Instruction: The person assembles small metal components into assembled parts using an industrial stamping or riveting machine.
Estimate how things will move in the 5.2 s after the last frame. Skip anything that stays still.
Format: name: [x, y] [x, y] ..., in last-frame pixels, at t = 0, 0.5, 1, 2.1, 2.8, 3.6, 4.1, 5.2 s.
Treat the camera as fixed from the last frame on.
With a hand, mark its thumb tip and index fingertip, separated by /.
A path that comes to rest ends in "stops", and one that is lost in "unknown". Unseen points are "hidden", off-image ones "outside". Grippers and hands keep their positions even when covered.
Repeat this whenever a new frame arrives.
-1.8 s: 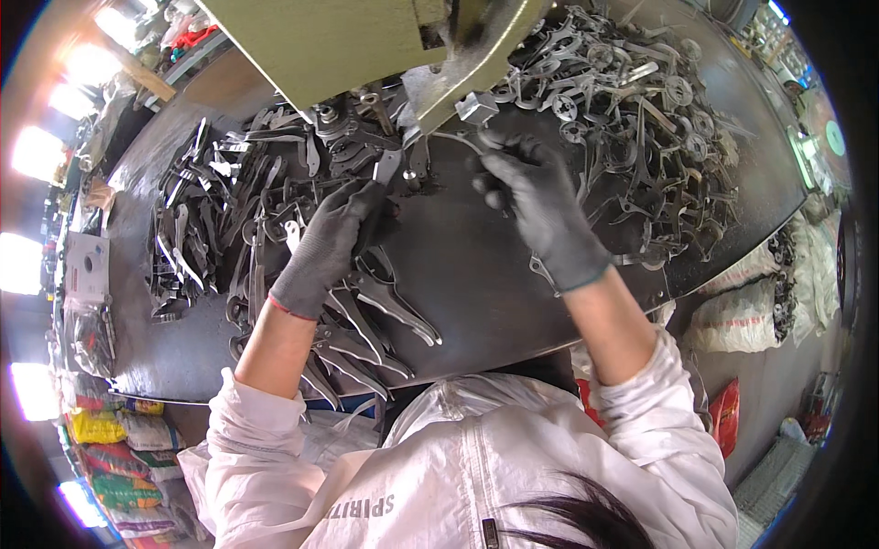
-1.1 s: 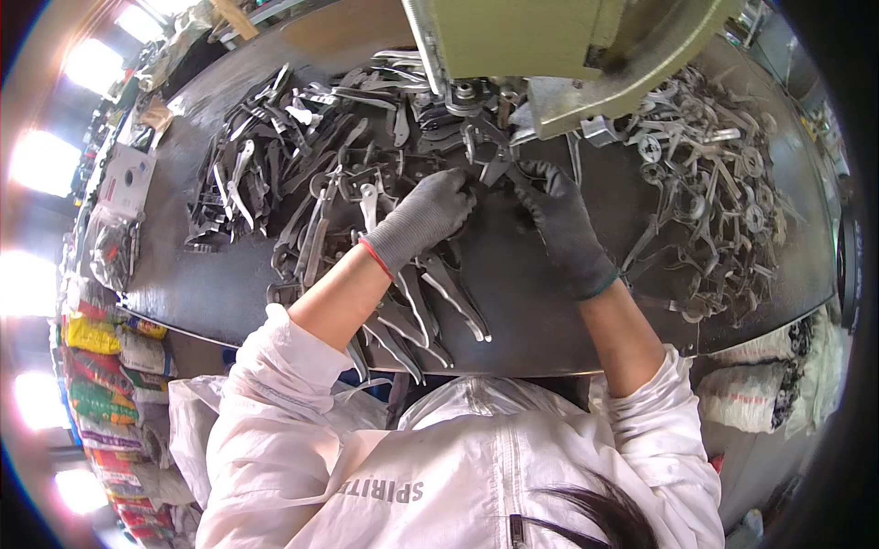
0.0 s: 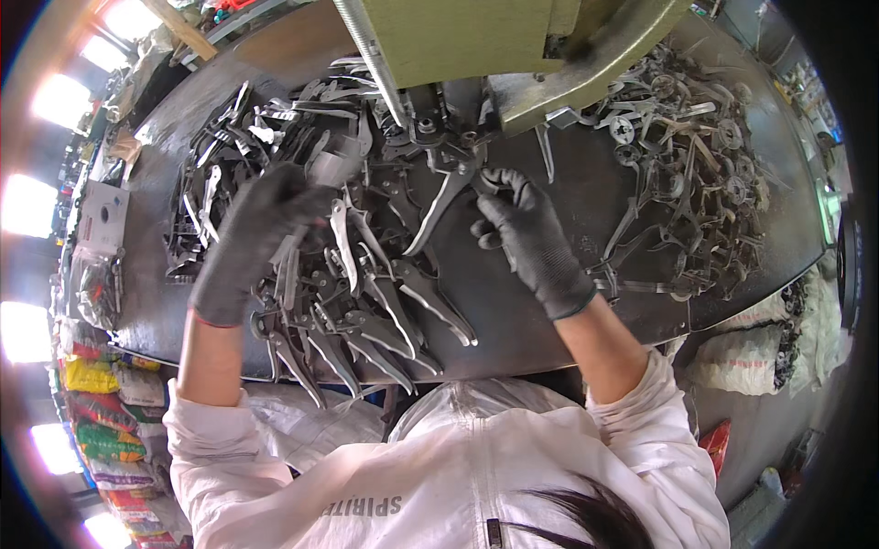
dark steel handle: [313, 185] [418, 198] [441, 188] [470, 218] hidden hidden hidden hidden
cast metal lever with round head: hidden hidden [494, 163] [498, 192] hidden hidden hidden hidden
dark steel handle: hidden hidden hidden hidden [491, 218] [405, 202] [417, 213] [415, 196]
cast metal lever with round head: hidden hidden hidden hidden [610, 251] [564, 209] [490, 247] [535, 168]
left hand: [337, 199]/[332, 181] [437, 189]/[448, 205] [442, 185]/[453, 175] [266, 204]/[265, 201] [523, 244]/[518, 198] [424, 204]/[413, 201] [428, 218]/[422, 220] [422, 175]/[426, 187]
right hand: [485, 196]/[483, 183] [543, 133]/[546, 119] [500, 179]/[493, 167] [500, 204]/[495, 187] [618, 267]/[619, 245] [627, 234]/[638, 195] [617, 190]/[619, 165] [537, 183]/[529, 177]

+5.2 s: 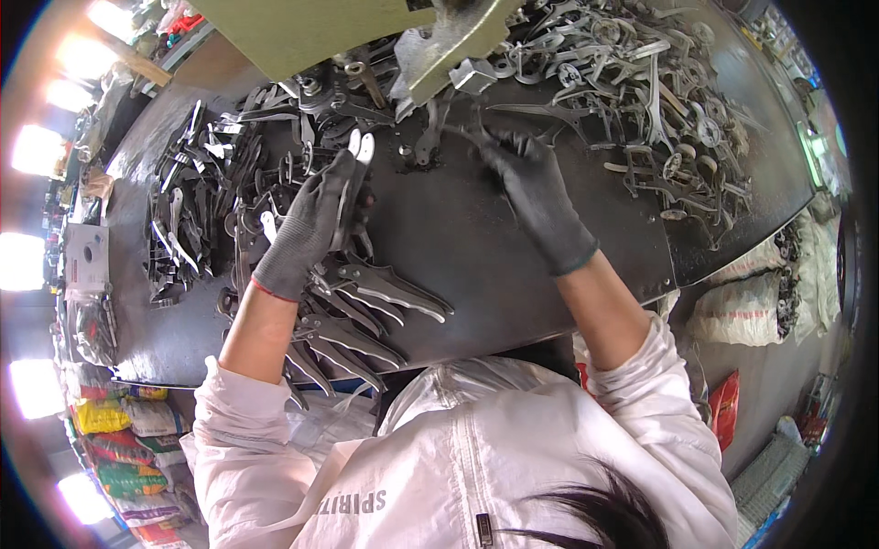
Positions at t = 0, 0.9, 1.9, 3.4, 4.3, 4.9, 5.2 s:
dark steel handle: [352, 185] [378, 169] [379, 189] hidden hidden hidden hidden
cast metal lever with round head: [474, 135] [417, 141] [422, 157] hidden hidden hidden hidden
dark steel handle: hidden hidden [257, 103] [379, 168] [392, 165] [392, 185] [419, 197]
cast metal lever with round head: hidden hidden hidden [423, 132] [425, 144] [428, 149] [438, 161]
left hand: [353, 163]/[364, 174] [383, 162]/[386, 155] [255, 117]/[254, 106] [377, 164]/[379, 155] [394, 166]/[394, 168] [197, 209]/[185, 204] [180, 219]/[176, 211]
right hand: [475, 149]/[468, 145] [418, 146]/[409, 135] [425, 164]/[421, 154] [432, 137]/[428, 131] [427, 150]/[424, 142] [424, 154]/[422, 147] [433, 168]/[432, 169]

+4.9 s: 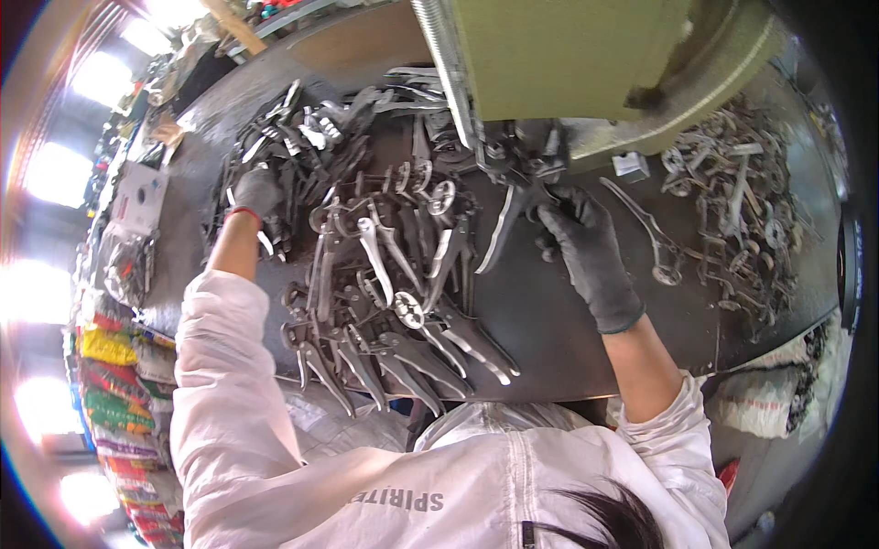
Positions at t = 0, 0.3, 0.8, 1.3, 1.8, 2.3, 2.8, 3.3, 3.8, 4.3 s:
dark steel handle: [504, 226] [526, 244] [465, 225] hidden hidden hidden hidden hidden hidden hidden
cast metal lever with round head: [545, 202] [550, 215] [514, 217] hidden hidden hidden hidden hidden hidden hidden
dark steel handle: hidden hidden [385, 177] [454, 206] [488, 211] [488, 220] [499, 209] [499, 219] [503, 229] [492, 230]
cast metal lever with round head: [646, 222] [646, 222] [646, 222] [603, 218] [551, 180] [535, 196] [540, 197] [537, 203] [539, 201] [546, 195]
left hand: [279, 187]/[267, 178] [259, 193]/[256, 183] [396, 199]/[385, 191] [465, 206]/[453, 205] [500, 198]/[500, 190] [497, 212]/[500, 208] [492, 209]/[500, 195] [497, 209]/[504, 205] [475, 192]/[484, 191] [267, 327]/[269, 302]
right hand: [543, 207]/[539, 198] [546, 221]/[542, 221] [522, 228]/[519, 216] [601, 249]/[605, 236] [557, 205]/[551, 190] [538, 205]/[532, 195] [545, 208]/[539, 195] [539, 213]/[534, 205] [541, 206]/[539, 196] [545, 214]/[539, 201]

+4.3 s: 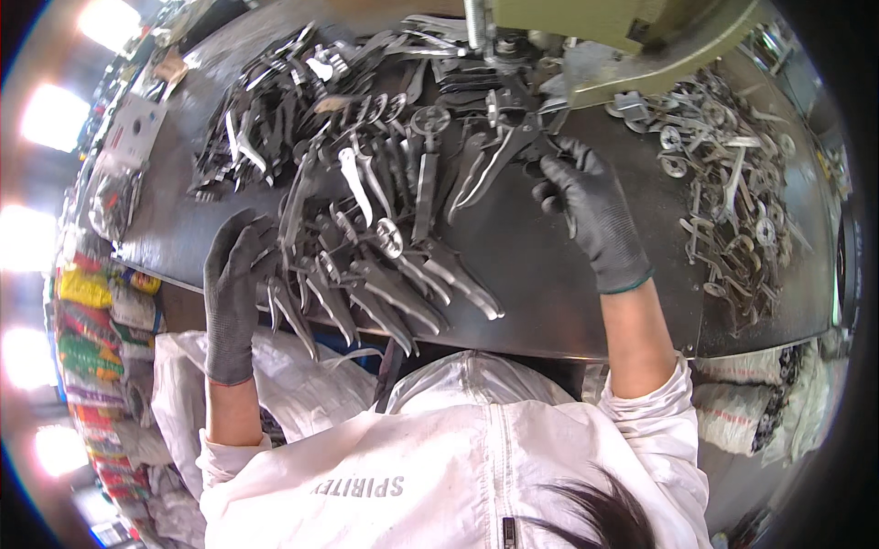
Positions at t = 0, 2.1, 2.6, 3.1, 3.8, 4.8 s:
large bunch of assembled metal tools: [374, 254] [346, 252] [354, 244] [156, 421] hidden hidden
small bunch of assembled metal tools: hidden [314, 173] [314, 173] [314, 173] [360, 149] [363, 145]
left hand: [246, 234]/[253, 214] [363, 320]/[343, 292] [343, 311]/[363, 300] [225, 456]/[227, 451] [332, 147]/[343, 148] [375, 147]/[389, 135]
right hand: [544, 157]/[539, 148] [371, 291]/[374, 244] [428, 291]/[428, 247] [163, 447]/[148, 424] [430, 190]/[487, 134] [402, 169]/[432, 134]

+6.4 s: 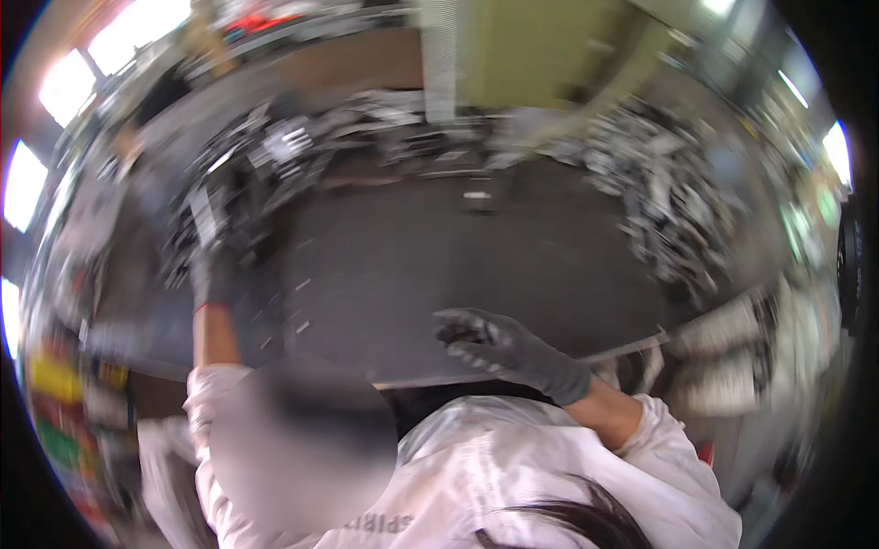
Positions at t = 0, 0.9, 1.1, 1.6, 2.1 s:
dark steel handle: hidden hidden hidden [275, 229] [467, 261]
tangle of cast metal levers: hidden [658, 253] [650, 245] [638, 244] [598, 236]
left hand: [219, 251]/[218, 249] [278, 231]/[275, 202] [267, 229]/[257, 201] [276, 252]/[271, 226] [469, 261]/[464, 257]
right hand: [451, 354]/[437, 323] [697, 259]/[709, 253] [683, 254]/[703, 238] [674, 237]/[686, 223] [646, 164]/[668, 140]

